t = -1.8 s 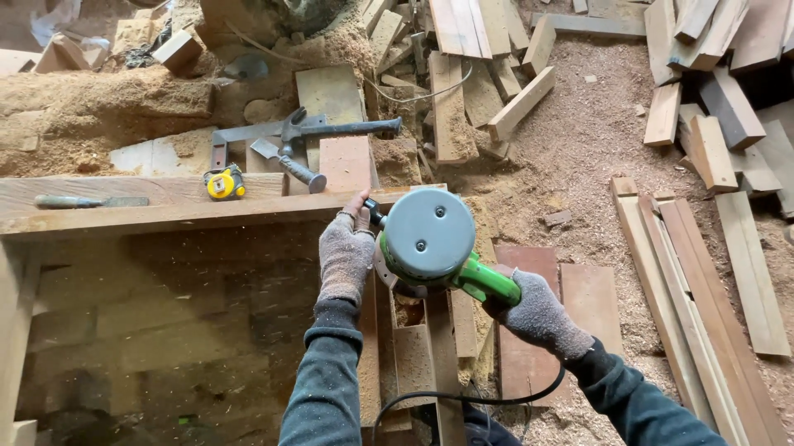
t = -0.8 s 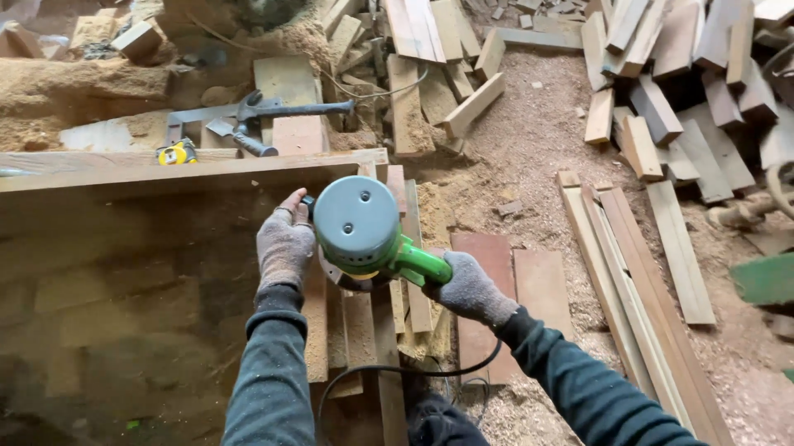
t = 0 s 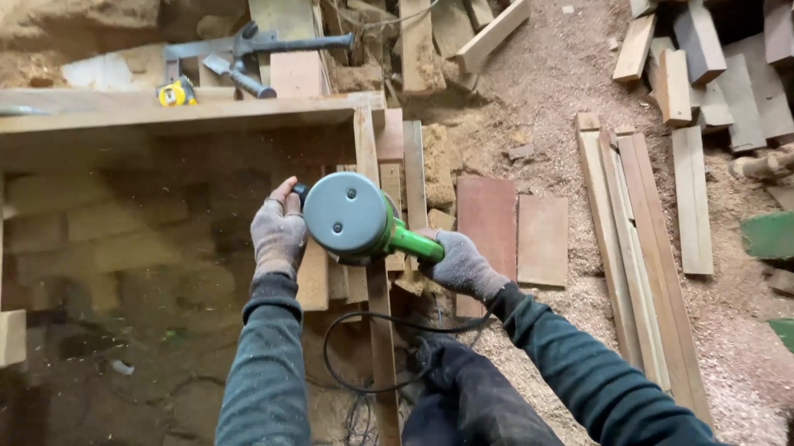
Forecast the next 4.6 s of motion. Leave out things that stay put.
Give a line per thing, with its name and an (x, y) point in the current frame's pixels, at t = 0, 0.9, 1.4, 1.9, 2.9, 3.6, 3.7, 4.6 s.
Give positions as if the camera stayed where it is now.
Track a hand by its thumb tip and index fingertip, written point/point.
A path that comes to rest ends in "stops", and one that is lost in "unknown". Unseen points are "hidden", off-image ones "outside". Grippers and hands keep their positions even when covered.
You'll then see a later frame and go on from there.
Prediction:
green and grey electric router: (349, 217) (354, 263) (361, 278) (359, 305) (372, 358) (368, 294) (370, 309) (377, 376)
left hand: (294, 196)/(294, 182) (295, 246)/(295, 229) (299, 264)/(298, 246) (298, 289)/(297, 272) (309, 326)/(307, 329) (310, 259)/(308, 278) (312, 274)/(312, 293) (313, 343)/(318, 363)
right hand: (414, 265)/(407, 241) (420, 312)/(413, 282) (429, 328)/(418, 299) (427, 352)/(418, 322) (446, 384)/(425, 353) (445, 310)/(427, 287) (449, 321)/(426, 296) (456, 375)/(429, 350)

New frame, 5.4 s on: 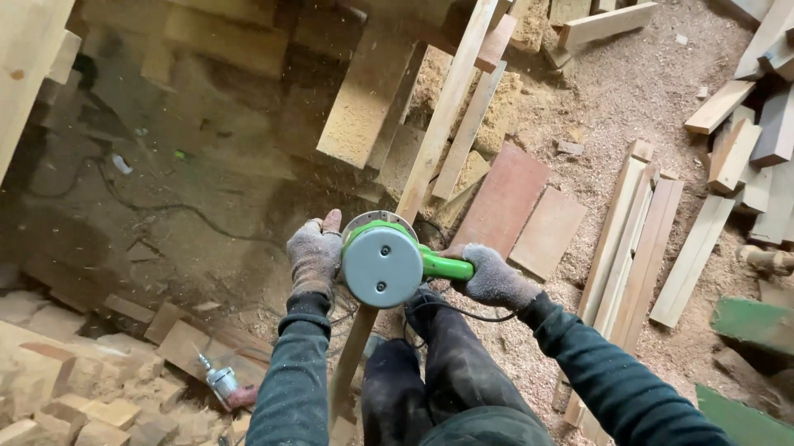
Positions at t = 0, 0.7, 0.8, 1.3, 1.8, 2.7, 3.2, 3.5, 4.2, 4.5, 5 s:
green and grey electric router: (383, 264) (371, 299) (369, 305) (361, 326) (354, 345) (342, 390) (331, 422) (326, 436) outside outside outside
left hand: (337, 210)/(332, 237) (323, 249)/(319, 273) (320, 255)/(317, 278) (309, 279)/(310, 301) (299, 304)/(301, 322) (273, 364)/(284, 376) (264, 401)/(274, 406) (258, 422)/(273, 428) outside outside outside
right hand: (451, 288)/(434, 260) (438, 318)/(419, 290) (437, 322)/(417, 295) (431, 338)/(411, 311) (423, 357)/(402, 329) (412, 384)/(385, 365) (396, 407)/(364, 390) (381, 417)/(355, 400) (372, 425)/(338, 415) outside/(322, 442) outside

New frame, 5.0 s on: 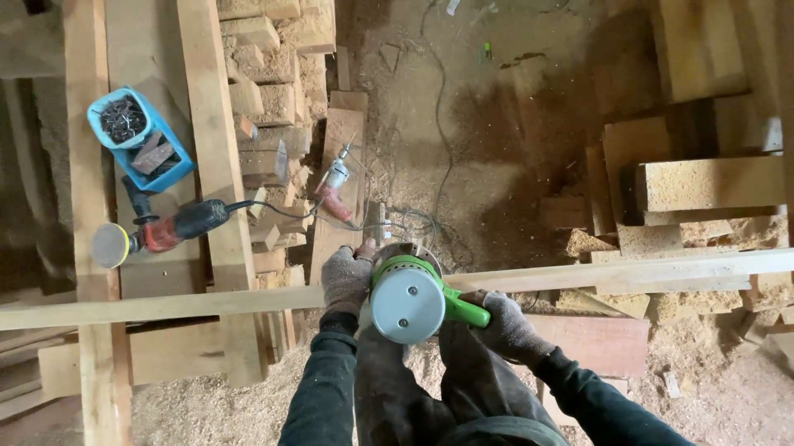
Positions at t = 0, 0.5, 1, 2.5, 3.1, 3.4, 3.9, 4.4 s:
green and grey electric router: (408, 301) (398, 299) (457, 292) (352, 291) (308, 289) (289, 289) (263, 291) (240, 297)
left hand: (374, 240)/(363, 256) (372, 231)/(367, 249) (442, 227)/(427, 236) (344, 228)/(337, 236) (308, 237)/(300, 237) (292, 236)/(282, 243) (266, 235)/(260, 244) (232, 236)/(229, 246)
right hand: (467, 325)/(454, 294) (443, 337)/(436, 303) (483, 346)/(490, 312) (386, 358)/(391, 325) (338, 358)/(346, 330) (316, 362)/(324, 334) (293, 363)/(300, 332) (263, 365)/(273, 330)

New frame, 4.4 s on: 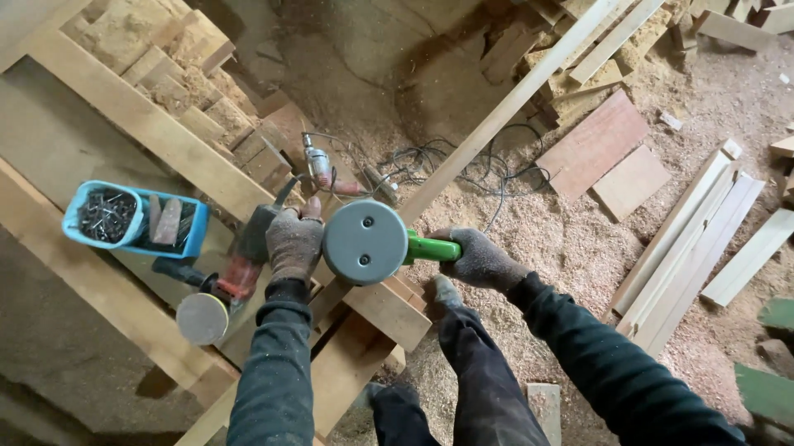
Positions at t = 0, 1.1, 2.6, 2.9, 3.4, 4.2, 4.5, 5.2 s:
green and grey electric router: (367, 242) (319, 291) (283, 318) (271, 339) (263, 340) (226, 378) (211, 393) (179, 428)
left hand: (315, 198)/(315, 219) (267, 247)/(265, 259) (248, 267)/(243, 281) (234, 282)/(233, 300) (235, 281)/(230, 294) (205, 311)/(202, 328) (189, 329)/(190, 346) (155, 365)/(157, 380)
right hand: (440, 269)/(419, 240) (388, 334)/(377, 297) (350, 378)/(355, 357) (340, 392)/(335, 356) (329, 402)/(325, 362) outside/(289, 409) outside/(286, 427) outside

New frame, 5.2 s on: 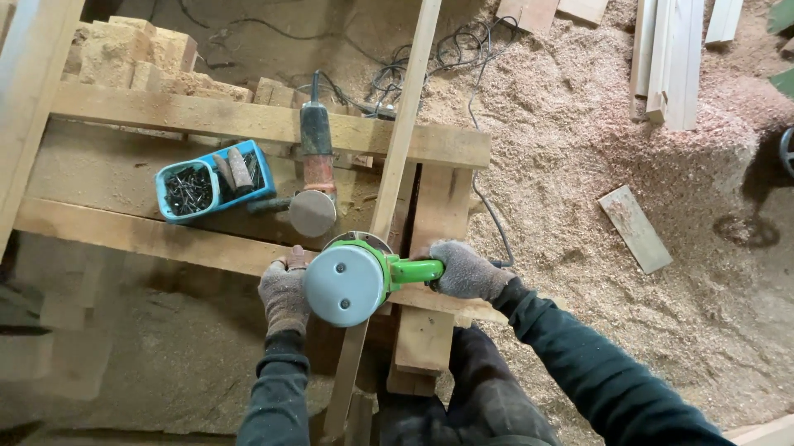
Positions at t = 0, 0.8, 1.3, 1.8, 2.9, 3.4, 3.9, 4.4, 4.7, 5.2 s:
green and grey electric router: (346, 284) (338, 328) (334, 357) (333, 381) (325, 430) (322, 445) outside outside outside outside
left hand: (299, 245)/(307, 266) (284, 294)/(295, 313) (279, 322)/(292, 341) (275, 349)/(290, 366) (265, 401)/(284, 417) (261, 414)/(281, 430) (260, 420)/(280, 436) (259, 426)/(280, 442) (254, 433)/outside outside
right hand: (424, 290)/(422, 272) (419, 325)/(421, 303) (400, 357)/(399, 330) (410, 368)/(387, 342) (402, 402)/(373, 383) (401, 416)/(369, 394) (394, 431)/(364, 406) (395, 429)/(368, 407) (392, 423)/(366, 417) outside

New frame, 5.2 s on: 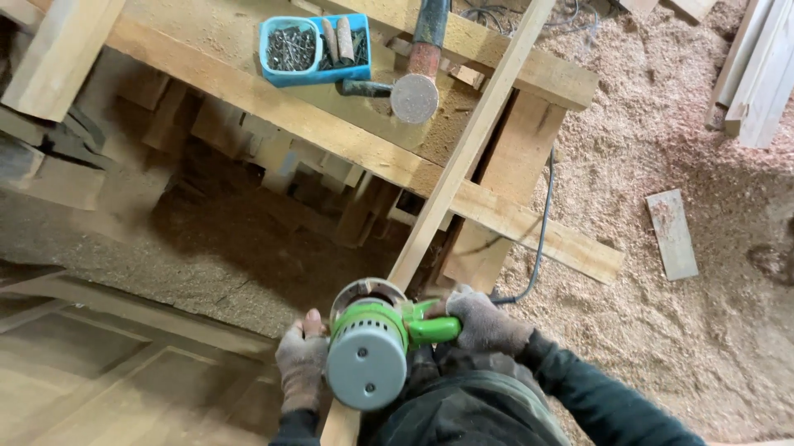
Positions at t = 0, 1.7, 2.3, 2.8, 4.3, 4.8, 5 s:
green and grey electric router: (367, 358) (21, 319) outside (33, 122) (40, 120) (58, 132) (54, 142)
right hand: (437, 331)/(415, 321) (88, 362)/(91, 350) outside (50, 186)/(55, 161) (45, 172)/(66, 158) (68, 195)/(82, 171) (86, 201)/(93, 175)

